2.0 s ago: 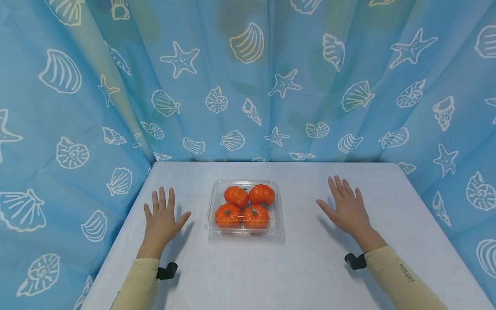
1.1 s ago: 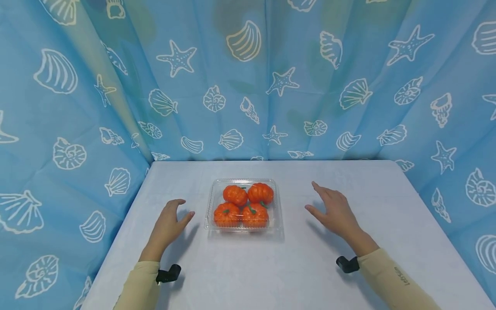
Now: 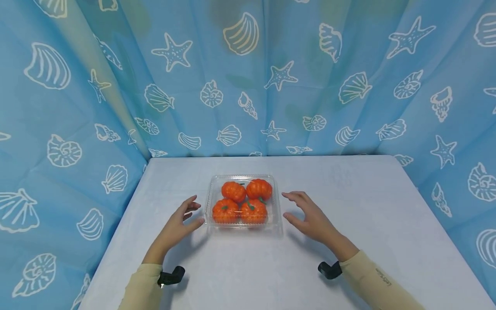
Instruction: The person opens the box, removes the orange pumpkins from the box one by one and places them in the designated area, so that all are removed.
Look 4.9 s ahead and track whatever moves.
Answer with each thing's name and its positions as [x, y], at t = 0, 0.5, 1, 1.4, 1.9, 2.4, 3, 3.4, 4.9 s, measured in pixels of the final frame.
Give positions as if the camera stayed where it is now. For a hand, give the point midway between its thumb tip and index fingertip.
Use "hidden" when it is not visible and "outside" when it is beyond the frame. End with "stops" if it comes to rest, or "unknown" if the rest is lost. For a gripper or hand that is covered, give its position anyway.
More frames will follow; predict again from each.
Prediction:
left hand: [207, 205] [213, 211] [216, 212] [216, 211] stops
right hand: [285, 204] [276, 211] [271, 215] [269, 215] stops

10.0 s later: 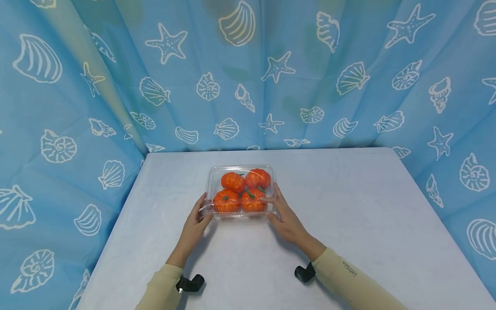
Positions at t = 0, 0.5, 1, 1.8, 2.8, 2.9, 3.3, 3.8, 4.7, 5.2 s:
right hand: [267, 203] [268, 202] [270, 201] [271, 198] [271, 203] [271, 203] [271, 204] [271, 203] [273, 195] [275, 193]

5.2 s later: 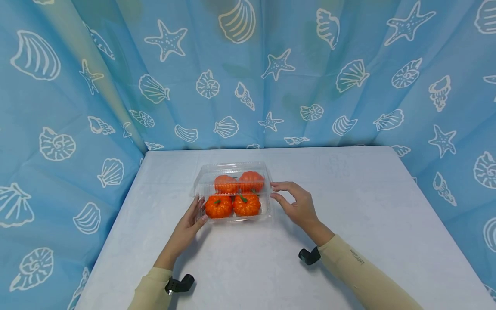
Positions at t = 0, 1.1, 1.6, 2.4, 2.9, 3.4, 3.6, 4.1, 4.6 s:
clear plastic clamshell box: [233, 193] [234, 192] [233, 189] [234, 185] [234, 184] [234, 183] [235, 183] [235, 185] [235, 188]
right hand: [275, 191] [273, 172] [272, 158] [272, 141] [270, 133] [271, 133] [270, 138] [269, 149] [268, 158]

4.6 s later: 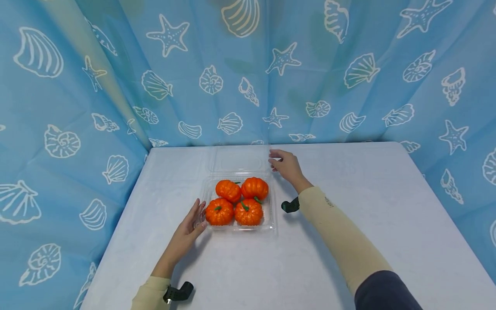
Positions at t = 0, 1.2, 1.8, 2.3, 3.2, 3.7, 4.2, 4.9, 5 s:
right hand: [273, 156] [275, 158] [275, 163] [264, 177] [257, 189] [259, 186] [261, 182] [265, 180] [267, 179]

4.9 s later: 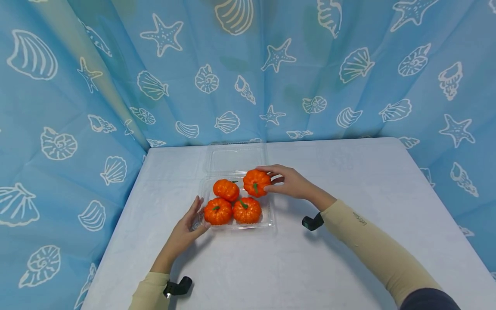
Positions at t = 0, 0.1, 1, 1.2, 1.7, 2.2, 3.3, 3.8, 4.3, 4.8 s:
small orange pumpkin: [257, 183] [258, 183] [284, 176] [289, 179] stops
right hand: [263, 178] [265, 177] [293, 171] [297, 173] [299, 175] [300, 176] [293, 172] [275, 182] [260, 194] [252, 204]

